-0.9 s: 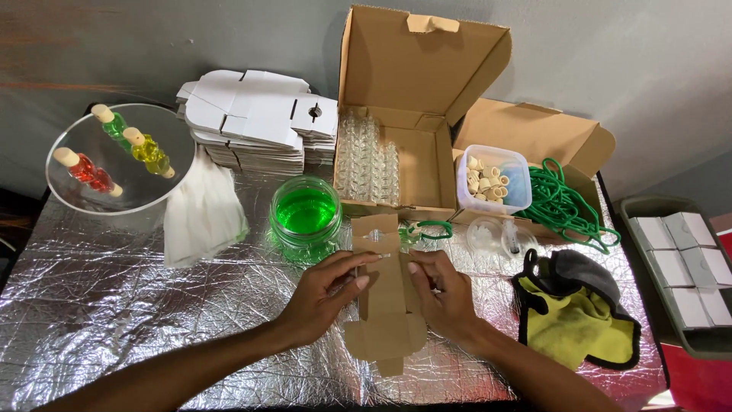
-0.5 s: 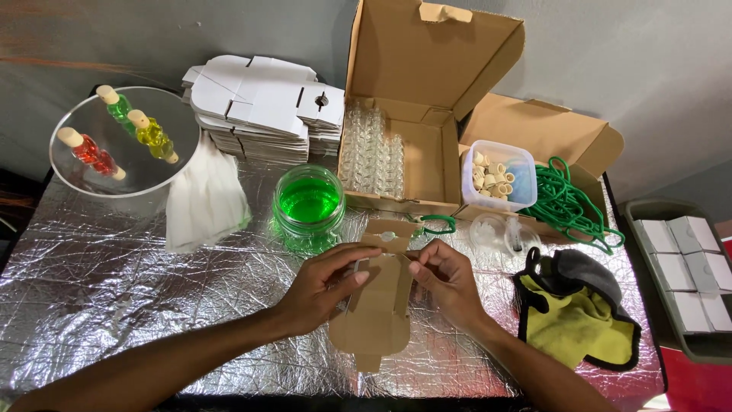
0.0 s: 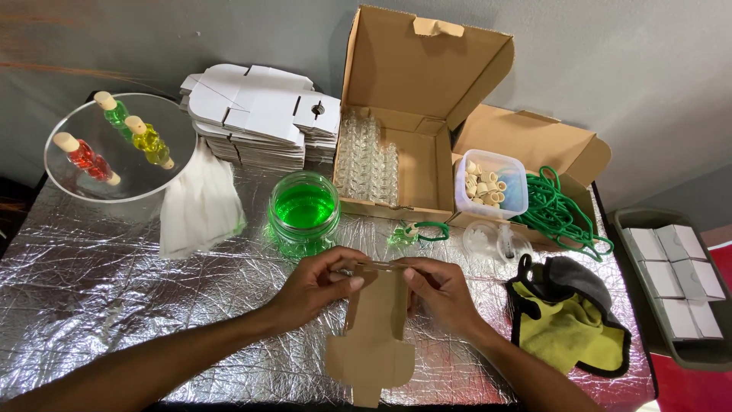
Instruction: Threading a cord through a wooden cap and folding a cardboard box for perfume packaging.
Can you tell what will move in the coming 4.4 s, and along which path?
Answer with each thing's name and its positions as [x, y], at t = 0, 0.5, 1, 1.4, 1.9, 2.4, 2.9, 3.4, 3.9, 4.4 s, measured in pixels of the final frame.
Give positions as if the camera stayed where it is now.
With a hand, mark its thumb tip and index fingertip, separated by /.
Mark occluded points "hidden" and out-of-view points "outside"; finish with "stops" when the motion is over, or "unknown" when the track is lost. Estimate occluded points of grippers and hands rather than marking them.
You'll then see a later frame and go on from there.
small folding cardboard box: [375, 315] [370, 323] [378, 330] [378, 333] [377, 335] [375, 337] [374, 341] [391, 350] [384, 306] [398, 271]
left hand: [360, 283]/[369, 260] [360, 276]/[366, 263] [369, 296]/[367, 276] [369, 294]/[373, 280] [365, 308]/[374, 284] [368, 296]/[373, 283] [359, 296]/[366, 288] [374, 358]/[392, 255] [351, 366]/[345, 274] [367, 357]/[354, 262]
right hand: [410, 272]/[393, 265] [403, 282]/[392, 270] [397, 290]/[394, 269] [387, 295]/[381, 274] [388, 296]/[382, 279] [384, 301]/[380, 284] [385, 294]/[380, 286] [396, 305]/[386, 298] [448, 254]/[415, 271] [414, 291]/[394, 279]

